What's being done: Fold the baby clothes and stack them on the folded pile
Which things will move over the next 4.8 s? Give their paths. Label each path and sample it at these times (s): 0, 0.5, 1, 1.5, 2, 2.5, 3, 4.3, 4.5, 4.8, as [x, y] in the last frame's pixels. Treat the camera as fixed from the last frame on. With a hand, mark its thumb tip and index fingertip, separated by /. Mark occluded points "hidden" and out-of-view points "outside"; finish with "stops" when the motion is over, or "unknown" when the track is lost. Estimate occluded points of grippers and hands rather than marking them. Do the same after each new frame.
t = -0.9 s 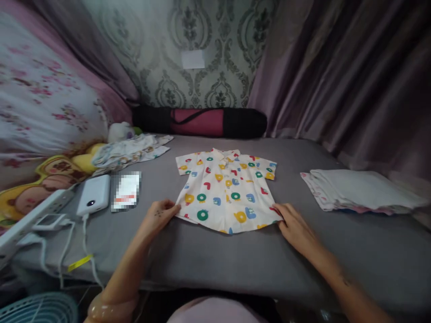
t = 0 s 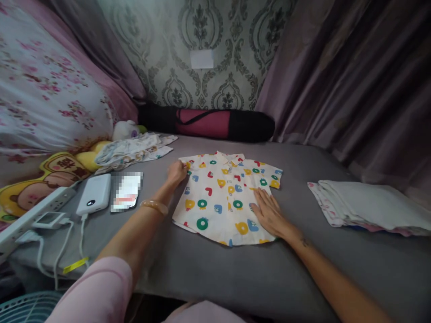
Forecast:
white baby shirt with colorful letters: [226, 195] [228, 194] [228, 194] [229, 194] [227, 193] [223, 193] [226, 192] [235, 196] [236, 195] [232, 196]
left hand: [187, 168]/[184, 169] [208, 175]/[207, 168] [215, 201]/[213, 187] [201, 220]/[198, 203] [200, 221]/[198, 205] [198, 223]/[196, 205] [202, 220]/[203, 211] [257, 161]/[258, 160] unknown
right hand: [252, 205]/[254, 191] [245, 195]/[245, 184] [252, 208]/[249, 195] [236, 230]/[231, 210] [229, 210]/[224, 206] [222, 184]/[227, 174] [239, 212]/[236, 201] [276, 215]/[275, 221] stops

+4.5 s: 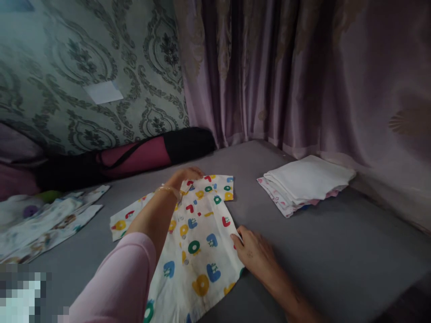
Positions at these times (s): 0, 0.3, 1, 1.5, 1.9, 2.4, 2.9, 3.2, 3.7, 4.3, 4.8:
white baby shirt with colorful letters: [187, 233] [186, 234] [175, 236] [174, 243] [170, 247] stops
right hand: [235, 236]/[237, 242] [236, 239]/[238, 241] [232, 243]/[233, 244] [223, 261]/[214, 254] [219, 274]/[206, 279] [210, 238]/[205, 241] [181, 191]/[185, 179] [181, 193]/[186, 183] [173, 199]/[173, 189] [155, 197]/[160, 187] [178, 187]/[184, 177]

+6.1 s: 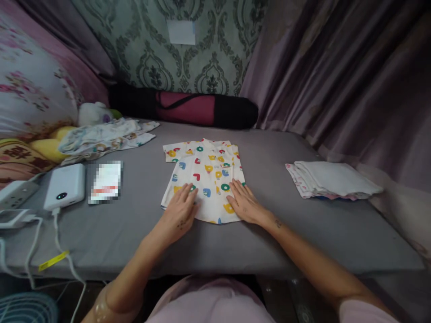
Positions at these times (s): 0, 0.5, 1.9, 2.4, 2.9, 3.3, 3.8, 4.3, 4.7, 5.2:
white baby shirt with colorful letters: [206, 179] [205, 179] [207, 179] [215, 181] [221, 182] stops
left hand: [199, 206]/[200, 191] [171, 200]/[165, 193] [169, 202]/[166, 205] [184, 199]/[186, 197] [200, 206]/[207, 201] [197, 208]/[206, 198] [196, 212]/[208, 198] [196, 219]/[204, 206] [200, 221]/[206, 206] [198, 224]/[206, 211]
right hand: [228, 197]/[230, 183] [208, 201]/[204, 186] [171, 154]/[168, 151] [201, 138]/[199, 134] [218, 152]/[223, 145] [220, 148]/[217, 144] [196, 148]/[198, 143] [196, 145]/[198, 141] [198, 149]/[199, 143] [207, 154]/[207, 147]

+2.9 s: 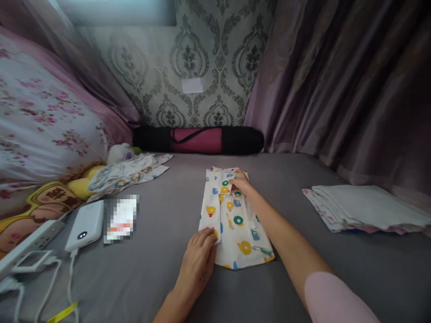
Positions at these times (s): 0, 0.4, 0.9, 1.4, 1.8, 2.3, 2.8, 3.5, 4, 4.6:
left hand: [212, 245]/[219, 238] [209, 247]/[218, 235] [207, 252]/[220, 235] [208, 262]/[216, 244] [212, 265]/[218, 245] [211, 269]/[219, 251] [205, 263]/[212, 247] [188, 254]/[190, 239] [186, 252]/[188, 238] [222, 251]/[221, 230]
right hand: [227, 180]/[232, 173] [229, 176]/[226, 172] [206, 177]/[207, 171] [206, 174]/[207, 170] [207, 178]/[208, 171] [216, 182]/[216, 175] [209, 191]/[212, 182] [193, 218]/[200, 203] [187, 241]/[195, 221] [238, 239]/[237, 219]

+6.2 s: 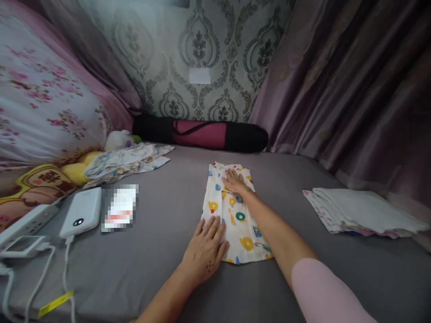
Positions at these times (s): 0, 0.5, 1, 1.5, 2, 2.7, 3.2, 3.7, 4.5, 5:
white baby shirt with colorful letters: [234, 209] [232, 208] [232, 209] [232, 209] [234, 209] [235, 205] [234, 207] [235, 207] [232, 195] [232, 196]
left hand: [227, 245]/[226, 226] [226, 244]/[226, 225] [226, 245]/[225, 225] [225, 241]/[222, 222] [229, 252]/[229, 229] [227, 245]/[225, 247] [230, 260]/[232, 249] [223, 251]/[229, 240] [208, 211]/[207, 212] [207, 213]/[203, 203]
right hand: [223, 178]/[226, 172] [201, 176]/[204, 170] [228, 167]/[233, 166] [238, 187]/[242, 181] [241, 237]/[237, 217] [242, 264]/[234, 240] [252, 250]/[244, 243] [263, 252]/[249, 230] [263, 217]/[258, 217] [266, 217]/[263, 208]

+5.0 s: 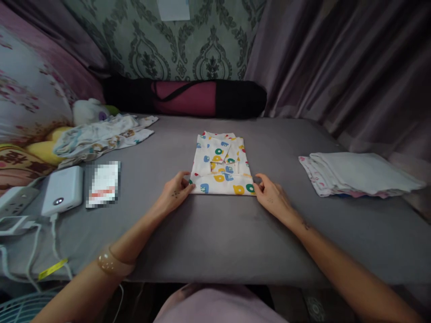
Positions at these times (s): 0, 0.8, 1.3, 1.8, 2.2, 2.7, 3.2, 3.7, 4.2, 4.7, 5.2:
left hand: [194, 185]/[191, 175] [213, 198]/[220, 184] [198, 199]/[202, 184] [196, 198]/[198, 182] [194, 197]/[195, 183] [192, 196]/[194, 184] [183, 192]/[181, 175] [189, 193]/[189, 178] [207, 179]/[208, 168] [208, 183]/[207, 170] [208, 194]/[212, 192]
right hand: [256, 185]/[255, 176] [236, 203]/[228, 186] [229, 173]/[234, 159] [222, 167]/[230, 153] [213, 170]/[220, 158] unknown

